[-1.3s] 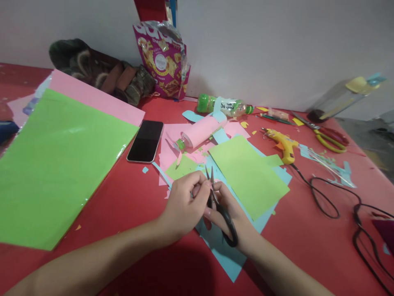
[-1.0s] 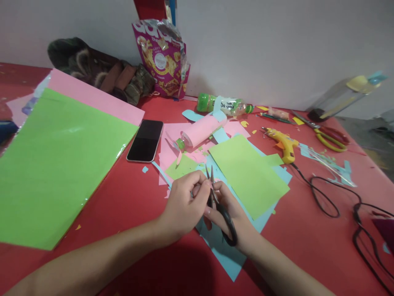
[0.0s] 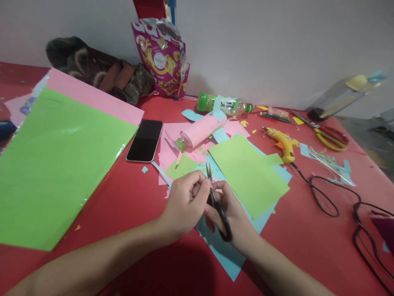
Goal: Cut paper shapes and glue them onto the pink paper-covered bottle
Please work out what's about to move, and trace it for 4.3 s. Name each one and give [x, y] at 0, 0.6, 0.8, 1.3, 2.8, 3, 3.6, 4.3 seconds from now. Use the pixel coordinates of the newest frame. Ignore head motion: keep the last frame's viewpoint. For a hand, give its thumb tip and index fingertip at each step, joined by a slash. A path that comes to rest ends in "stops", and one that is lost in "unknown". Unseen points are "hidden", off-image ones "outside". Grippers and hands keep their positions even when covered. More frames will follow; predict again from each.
black-handled scissors: [212, 193] [236, 183] [242, 181] [242, 180] [223, 186] [223, 185] [234, 178] [240, 173]
tiny green paper cutout: hidden [215, 182] [216, 183] [217, 184] [208, 192] [208, 192] [212, 187] hidden
left hand: [207, 181]/[203, 196] [213, 181]/[211, 195] [215, 185]/[211, 196] [217, 187]/[210, 195] [207, 193]/[204, 203] [205, 191]/[203, 200] [178, 172]/[173, 162] [179, 164]/[180, 164]
right hand: [197, 208]/[211, 193] [219, 185]/[229, 180] [220, 185]/[235, 176] [218, 186]/[234, 176] [213, 195]/[221, 180] [213, 194]/[221, 179] [220, 185]/[231, 171] [226, 179]/[238, 167]

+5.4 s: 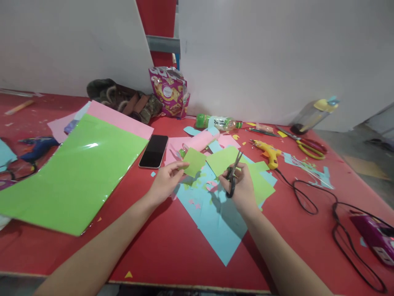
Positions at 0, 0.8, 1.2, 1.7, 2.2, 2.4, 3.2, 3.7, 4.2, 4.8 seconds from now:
black-handled scissors: [233, 172] [236, 171] [245, 167] [247, 167] [249, 166] [249, 167] [249, 164] [246, 166] stops
small green paper square: [194, 162] [213, 177] [219, 170] stops
left hand: [186, 169]/[189, 164] [198, 190]/[206, 182] [194, 203]/[194, 202] [191, 202]/[190, 204] [204, 200]/[204, 201] [206, 199]/[209, 195] [181, 180]/[187, 182] [189, 185]/[189, 183] [188, 187]/[188, 185] [187, 186]/[185, 185]
right hand: [220, 177]/[230, 168] [221, 175]/[233, 167] [229, 171]/[243, 165] [232, 169]/[245, 163] [233, 169]/[246, 163] [233, 168]/[246, 163] [231, 168]/[245, 164] stops

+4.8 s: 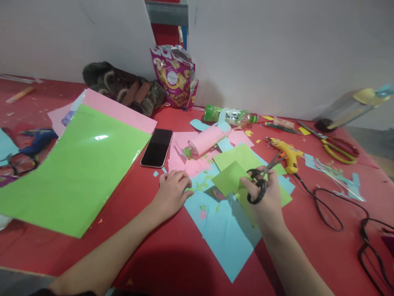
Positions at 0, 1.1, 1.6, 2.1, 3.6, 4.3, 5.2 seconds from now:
black-handled scissors: [263, 175] [250, 175] [251, 175] [252, 175] [259, 176] [277, 172] [265, 174]
small green paper square: [230, 178] [233, 182] [233, 182] [233, 181] [235, 178] [244, 171] [230, 180]
left hand: [191, 190]/[190, 188] [190, 188]/[189, 189] [192, 193]/[190, 195] [197, 191]/[197, 189] [191, 201]/[190, 203] [204, 215]/[203, 216] [207, 202]/[205, 206]
right hand: [242, 177]/[258, 171] [243, 179]/[250, 169] [242, 179]/[251, 169] [244, 180]/[252, 169] [247, 176]/[259, 168] [256, 173]/[278, 168] [246, 178]/[263, 171]

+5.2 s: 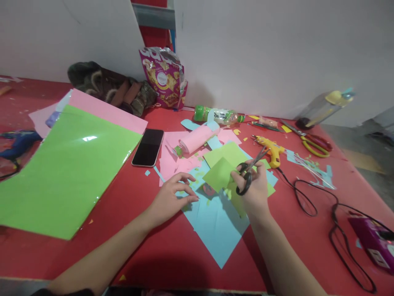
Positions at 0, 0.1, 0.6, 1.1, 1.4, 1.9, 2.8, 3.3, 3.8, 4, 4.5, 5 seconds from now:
black-handled scissors: [249, 168] [248, 169] [260, 166] [249, 168] [248, 168] [229, 181] [230, 170] stops
small green paper square: [219, 174] [217, 175] [227, 170] [217, 175] [217, 176] [203, 188] [172, 156] [173, 158] [174, 159] [174, 159] [177, 166] [177, 168]
left hand: [197, 196]/[195, 200] [197, 195]/[195, 199] [196, 203]/[196, 208] [190, 184]/[188, 191] [187, 179]/[188, 189] [195, 192]/[192, 198] [164, 161]/[163, 162] [165, 162]/[164, 164] [166, 162]/[164, 165] [165, 162]/[164, 165] [169, 165]/[168, 169] [170, 165]/[169, 170]
right hand: [233, 172]/[247, 165] [230, 174]/[245, 166] [240, 169]/[258, 163] [230, 173]/[246, 166] [230, 173]/[245, 166] [216, 182]/[229, 174] [232, 177]/[235, 166] [198, 154]/[199, 153] [198, 154]/[198, 156] [199, 164]/[196, 166] [196, 181]/[194, 179] [200, 155]/[199, 155]

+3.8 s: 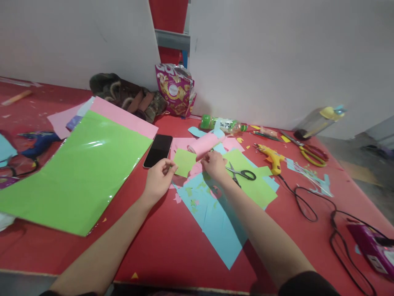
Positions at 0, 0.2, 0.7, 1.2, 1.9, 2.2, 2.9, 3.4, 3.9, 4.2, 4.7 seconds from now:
small green paper square: [184, 163] [185, 163] [187, 170] [187, 172] [189, 175] [189, 178] [183, 176] [191, 183] [187, 181] stops
left hand: [177, 166]/[175, 168] [177, 166]/[175, 169] [180, 168]/[179, 172] [181, 169]/[179, 173] [183, 172]/[182, 177] [185, 175]/[184, 181] [176, 172]/[175, 179] [190, 190]/[189, 193] [181, 180]/[183, 174] [177, 174]/[180, 175] [187, 187]/[186, 187]
right hand: [204, 159]/[204, 161] [206, 169]/[202, 171] [203, 185]/[201, 182] [206, 160]/[205, 160] [207, 162]/[206, 162] [206, 161]/[204, 162] [201, 199]/[197, 203] [206, 195]/[202, 198] [208, 193]/[205, 194] [209, 193]/[205, 195] [206, 192]/[202, 192]

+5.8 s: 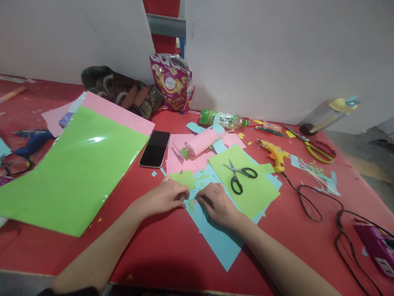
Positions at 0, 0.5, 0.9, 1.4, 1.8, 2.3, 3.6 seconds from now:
left hand: [186, 201]/[186, 201] [186, 195]/[186, 202] [187, 197]/[187, 199] [187, 200]/[187, 201] [187, 201]/[185, 203] [185, 199]/[183, 201] [197, 199]/[195, 199]
right hand: [201, 197]/[196, 200] [196, 202]/[194, 201] [198, 198]/[196, 201] [208, 189]/[205, 191] [212, 188]/[206, 187] [202, 200]/[200, 198] [208, 195]/[203, 197]

